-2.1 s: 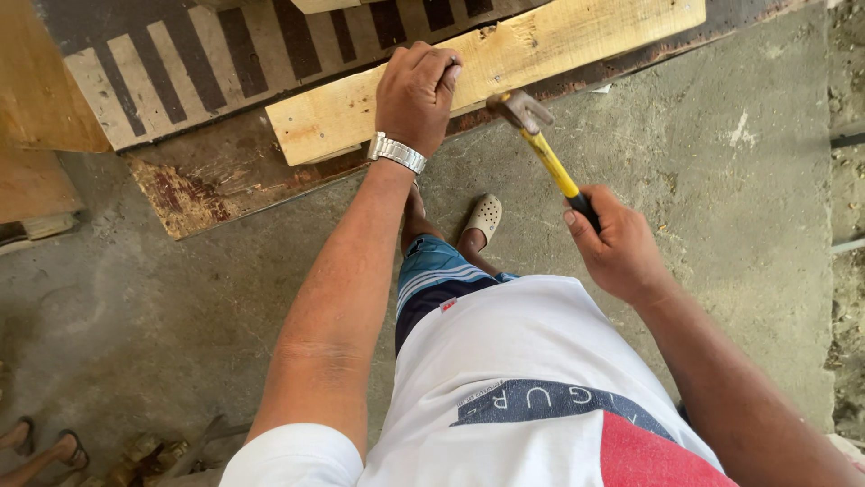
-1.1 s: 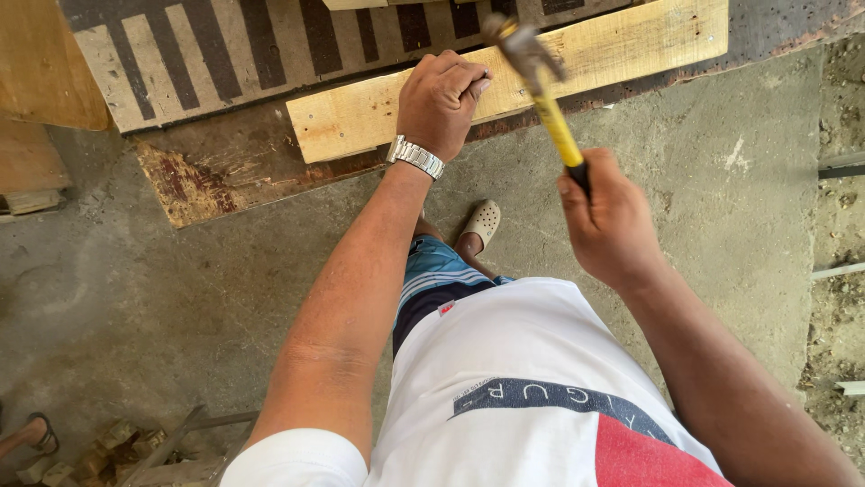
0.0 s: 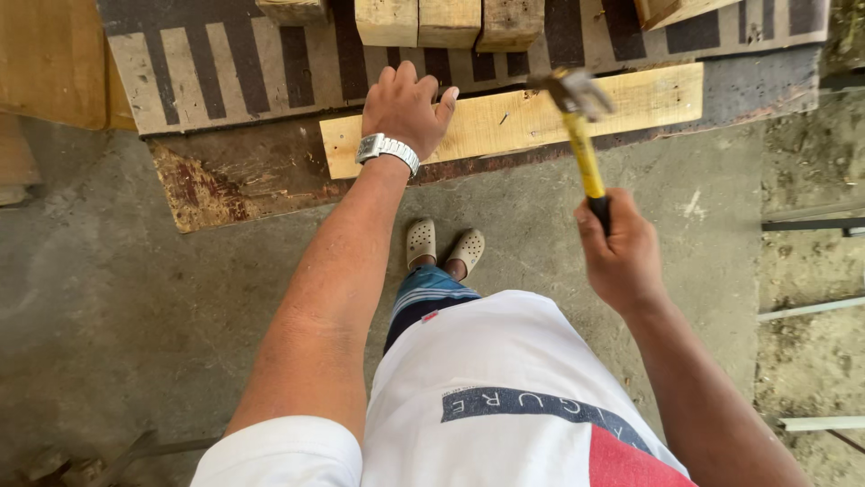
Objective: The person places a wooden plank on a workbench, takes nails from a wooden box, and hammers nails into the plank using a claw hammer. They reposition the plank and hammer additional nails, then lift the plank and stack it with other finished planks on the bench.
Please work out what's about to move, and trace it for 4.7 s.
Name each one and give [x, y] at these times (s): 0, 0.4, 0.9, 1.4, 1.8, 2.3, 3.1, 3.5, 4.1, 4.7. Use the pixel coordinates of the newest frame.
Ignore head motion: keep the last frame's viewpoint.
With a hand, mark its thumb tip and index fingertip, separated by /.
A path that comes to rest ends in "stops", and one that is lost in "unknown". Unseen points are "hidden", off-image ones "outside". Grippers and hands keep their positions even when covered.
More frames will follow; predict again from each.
claw hammer with yellow and black handle: [582, 149] [573, 160] [542, 165] [620, 186] [547, 169] [761, 215] [713, 183] [520, 179] outside [545, 160]
left hand: [451, 94]/[427, 102] [446, 87]/[429, 104] [445, 87]/[429, 105] [443, 86]/[428, 106] [443, 86]/[430, 105] [443, 89]/[429, 107] [443, 85]/[426, 103] [441, 82]/[425, 98] [441, 83]/[426, 99] [432, 84]/[429, 47]
right hand: [585, 211]/[591, 217] [576, 206]/[581, 211] [552, 216]/[563, 227] [586, 212]/[584, 214] [541, 226]/[552, 233] [619, 228]/[619, 221] [621, 238]/[620, 238] [523, 233]/[535, 237] [655, 255]/[653, 242] [532, 217]/[545, 225]

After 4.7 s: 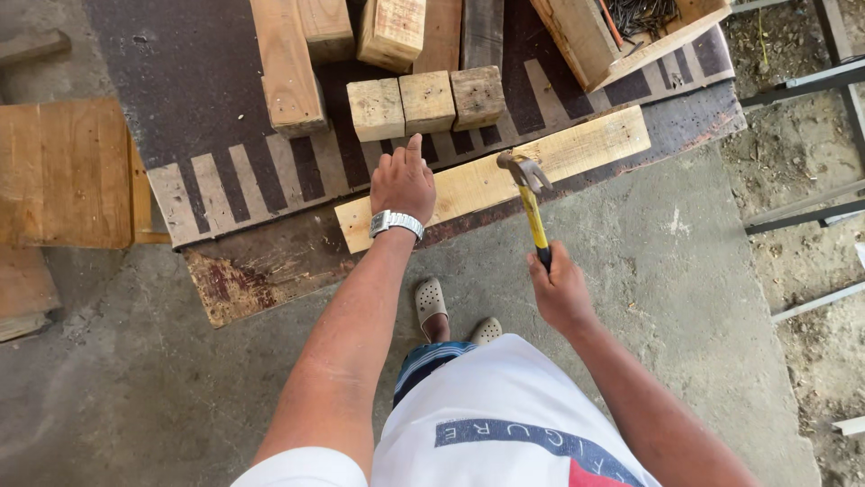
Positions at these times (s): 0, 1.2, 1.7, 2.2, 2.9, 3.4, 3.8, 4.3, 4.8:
claw hammer with yellow and black handle: [531, 210] [612, 231] [534, 216] [541, 235] [541, 222] [549, 267] [651, 225] [632, 135] [632, 135]
long pale wooden plank: [495, 179] [501, 179] [501, 178] [501, 179] [500, 179] [498, 179] [511, 175] [511, 175] [521, 165]
small bunch of dark nails: hidden hidden hidden hidden hidden hidden [396, 187] [489, 208] hidden
left hand: [424, 165]/[417, 137] [422, 176]/[422, 152] [423, 176]/[424, 156] [422, 176]/[422, 160] [420, 176]/[421, 160] [421, 168]/[425, 158] [397, 189]/[393, 158] [480, 200]/[483, 183] [515, 163]/[494, 142]
right hand: [531, 259]/[544, 265] [551, 255]/[555, 255] [538, 258]/[547, 268] [546, 267]/[555, 275] [537, 250]/[545, 258] [563, 309]/[566, 314] [656, 262]/[664, 247] [655, 145]/[672, 117] outside

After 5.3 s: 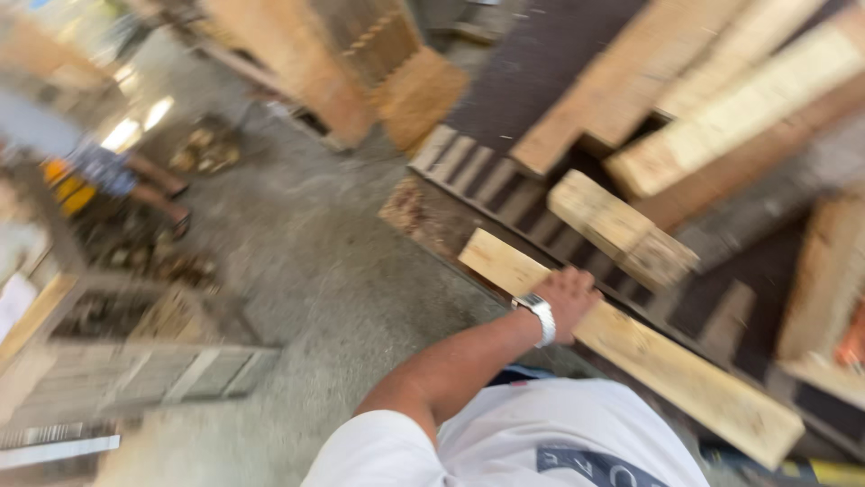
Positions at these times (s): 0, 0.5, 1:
long pale wooden plank: [615, 338] [515, 338] [397, 262]
left hand: [570, 337]/[597, 295] [472, 371]/[470, 324] [404, 298]/[371, 283]
right hand: [635, 357]/[617, 323] [634, 283]/[634, 269] [620, 316]/[622, 306]

